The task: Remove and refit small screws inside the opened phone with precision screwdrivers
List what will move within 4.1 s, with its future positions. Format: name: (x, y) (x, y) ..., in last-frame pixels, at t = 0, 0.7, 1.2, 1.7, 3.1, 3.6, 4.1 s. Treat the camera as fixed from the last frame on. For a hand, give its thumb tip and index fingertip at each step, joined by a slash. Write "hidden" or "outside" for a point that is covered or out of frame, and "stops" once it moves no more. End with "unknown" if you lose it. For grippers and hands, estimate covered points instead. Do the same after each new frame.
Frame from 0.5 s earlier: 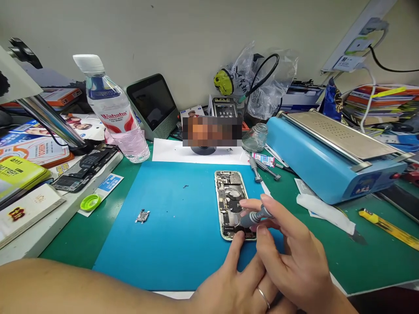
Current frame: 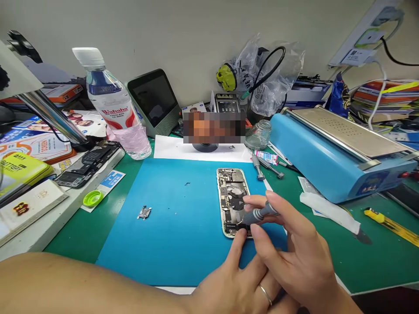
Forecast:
gray precision screwdriver with silver rings: (258, 214) (258, 213) (258, 211) (267, 210) (261, 211) (256, 217) (256, 214)
right hand: (256, 221)/(270, 192) (252, 220)/(269, 189) (253, 219)/(269, 187) (257, 218)/(280, 184) (253, 219)/(274, 188) (257, 225)/(269, 200) (263, 224)/(270, 196)

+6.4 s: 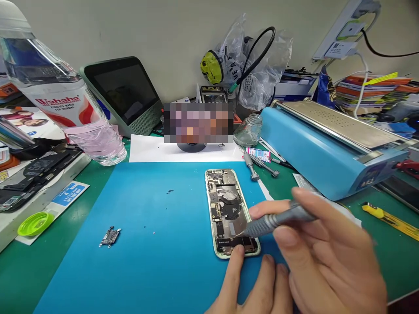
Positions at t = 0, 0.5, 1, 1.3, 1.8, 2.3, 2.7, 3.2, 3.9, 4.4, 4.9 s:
gray precision screwdriver with silver rings: (274, 222) (289, 200) (280, 190) (282, 195) (266, 226) (265, 229) (266, 227) (262, 224) (253, 228) (256, 227) hidden
right hand: (274, 223)/(292, 188) (288, 193)/(304, 165) (276, 183)/(284, 156) (283, 188)/(294, 160) (262, 230)/(285, 204) (256, 233)/(272, 209) (259, 233)/(276, 208) (252, 231)/(268, 205) (249, 232)/(258, 203) (250, 232)/(257, 196) unknown

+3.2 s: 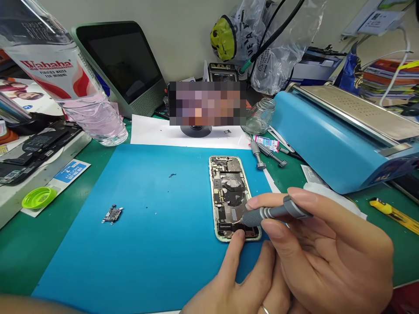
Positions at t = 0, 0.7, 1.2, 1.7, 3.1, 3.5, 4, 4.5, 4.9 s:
gray precision screwdriver with silver rings: (270, 213) (261, 216) (263, 215) hidden (319, 213) (303, 219) (302, 221) (300, 219) (299, 218)
left hand: (294, 293)/(310, 273) (301, 307)/(311, 286) (297, 306)/(313, 288) (303, 309)/(307, 276) outside/(302, 293) (292, 310)/(299, 289) (292, 308)/(299, 285) stops
right hand: (257, 218)/(282, 193) (254, 220)/(274, 189) (254, 220)/(273, 183) unknown

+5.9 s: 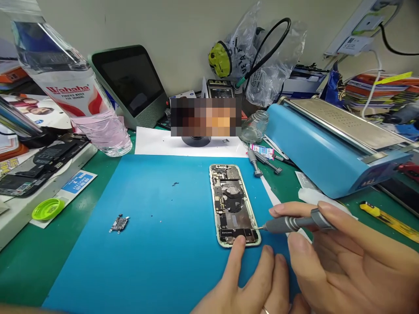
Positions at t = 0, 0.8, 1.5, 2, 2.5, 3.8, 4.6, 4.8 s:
gray precision screwdriver with silver rings: (295, 224) (295, 225) (300, 225) (307, 232) (322, 228) (276, 237) stops
left hand: (291, 301)/(302, 287) (289, 302)/(300, 289) (289, 301)/(301, 288) (291, 306)/(308, 290) (288, 305)/(304, 293) (296, 308)/(302, 290) outside/(318, 309) outside/(309, 304)
right hand: (282, 224)/(300, 203) (280, 226)/(308, 194) (284, 223)/(317, 187) (284, 230)/(303, 206) (303, 223)/(347, 190) (258, 236)/(242, 226) (257, 240)/(243, 228) (258, 239)/(244, 231)

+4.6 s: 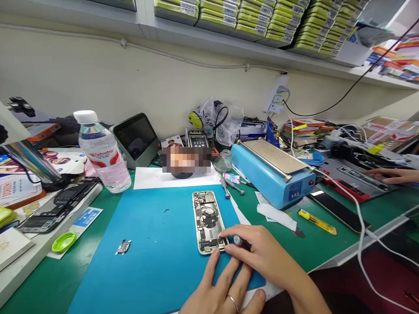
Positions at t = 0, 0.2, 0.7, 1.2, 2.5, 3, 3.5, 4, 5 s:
gray precision screwdriver with silver rings: (237, 241) (238, 240) (236, 242) (236, 241) (236, 242) (239, 245) (242, 243) (253, 220) (246, 219)
small black phone speaker module: (218, 242) (218, 242) (218, 242) (218, 242) (218, 242) (218, 242) (221, 240) (234, 210) (229, 214)
left hand: (258, 302)/(264, 285) (256, 304)/(261, 286) (256, 310)/(260, 290) (255, 309)/(258, 291) (251, 291)/(258, 280) (255, 294)/(258, 280) (252, 295)/(259, 280) (256, 304)/(261, 283) (253, 297)/(261, 282)
right hand: (224, 242)/(216, 237) (225, 242)/(217, 239) (224, 244)/(219, 243) (224, 245)/(218, 243) (226, 238)/(219, 242) (228, 238)/(220, 242) (231, 234)/(222, 237) (242, 211)/(235, 208) (237, 213)/(230, 210)

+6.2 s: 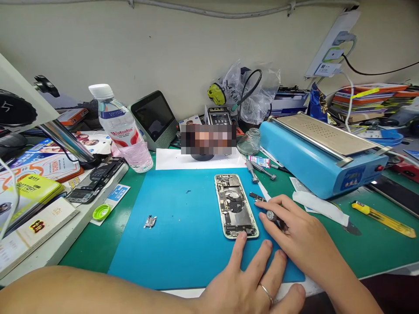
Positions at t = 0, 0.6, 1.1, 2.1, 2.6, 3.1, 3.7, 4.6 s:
gray precision screwdriver with silver rings: (274, 218) (275, 218) (276, 222) (318, 254) (243, 223) (210, 210) stops
left hand: (291, 299)/(301, 282) (292, 302)/(301, 283) (292, 300)/(299, 285) (293, 297)/(306, 283) (305, 293)/(303, 271) (300, 294)/(305, 281) (294, 302)/(300, 284) (296, 298)/(306, 286)
right hand: (264, 211)/(254, 206) (269, 210)/(255, 205) (275, 211)/(258, 204) (278, 244)/(254, 220) (203, 203)/(211, 215) (231, 192)/(221, 196) (253, 180)/(248, 176) (259, 171)/(261, 166)

